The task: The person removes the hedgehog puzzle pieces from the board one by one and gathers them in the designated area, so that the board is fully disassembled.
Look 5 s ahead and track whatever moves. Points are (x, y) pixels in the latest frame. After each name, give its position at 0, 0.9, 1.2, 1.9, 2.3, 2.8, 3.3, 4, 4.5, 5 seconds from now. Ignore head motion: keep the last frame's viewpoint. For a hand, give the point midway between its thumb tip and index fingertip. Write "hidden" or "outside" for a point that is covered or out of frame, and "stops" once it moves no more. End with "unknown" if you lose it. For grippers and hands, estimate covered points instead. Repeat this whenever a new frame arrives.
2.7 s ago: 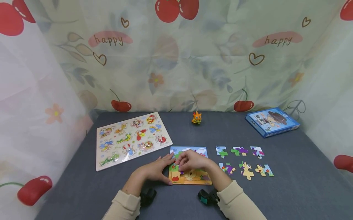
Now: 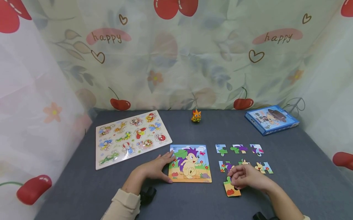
right hand: (228, 177) (229, 178) (229, 178) (229, 178) (229, 178) (229, 177) (228, 178) (226, 173) (208, 166) (194, 168)

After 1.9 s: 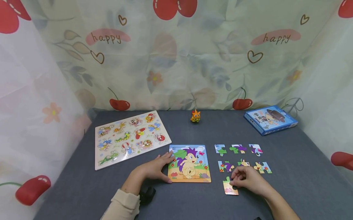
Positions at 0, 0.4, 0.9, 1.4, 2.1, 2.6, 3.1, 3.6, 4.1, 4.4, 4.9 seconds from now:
right hand: (228, 178) (228, 178) (228, 177) (227, 177) (225, 173) (207, 166) (193, 168) stops

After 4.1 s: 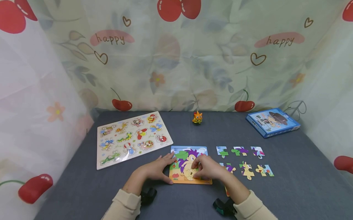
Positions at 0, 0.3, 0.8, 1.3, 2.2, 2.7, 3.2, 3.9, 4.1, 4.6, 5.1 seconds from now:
jigsaw piece with hedgehog belly: (190, 175) (190, 175) (190, 174) (190, 173) (199, 175) (213, 175) (222, 176) (236, 178) (239, 180) (248, 183) (253, 188)
right hand: (192, 171) (192, 171) (192, 171) (192, 170) (201, 170) (214, 170) (223, 171) (236, 172) (240, 173) (248, 175) (254, 180)

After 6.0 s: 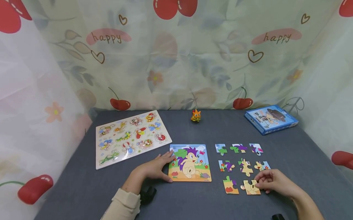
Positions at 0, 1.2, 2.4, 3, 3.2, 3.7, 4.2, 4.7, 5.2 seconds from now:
right hand: (252, 180) (253, 181) (253, 181) (253, 180) (252, 173) (235, 162) (216, 160) (203, 161) (199, 165)

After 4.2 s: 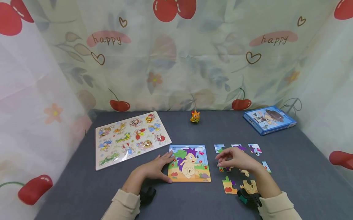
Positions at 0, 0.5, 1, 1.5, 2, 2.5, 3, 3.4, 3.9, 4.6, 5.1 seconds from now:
jigsaw piece with purple rock: (203, 174) (203, 174) (203, 174) (203, 174) (202, 174) (202, 173) (214, 172) (226, 172) (240, 173) (253, 175) (260, 177)
right hand: (216, 160) (202, 161) (199, 165) (200, 166) (200, 164) (201, 162) (213, 162) (224, 163) (237, 164) (250, 165) (257, 166)

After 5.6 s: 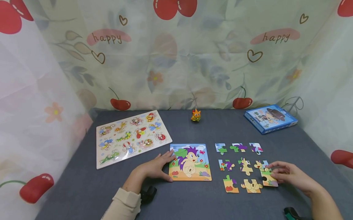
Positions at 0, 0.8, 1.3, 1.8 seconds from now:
jigsaw piece with purple rock: (269, 178) (274, 185) stops
right hand: (265, 168) (269, 175) stops

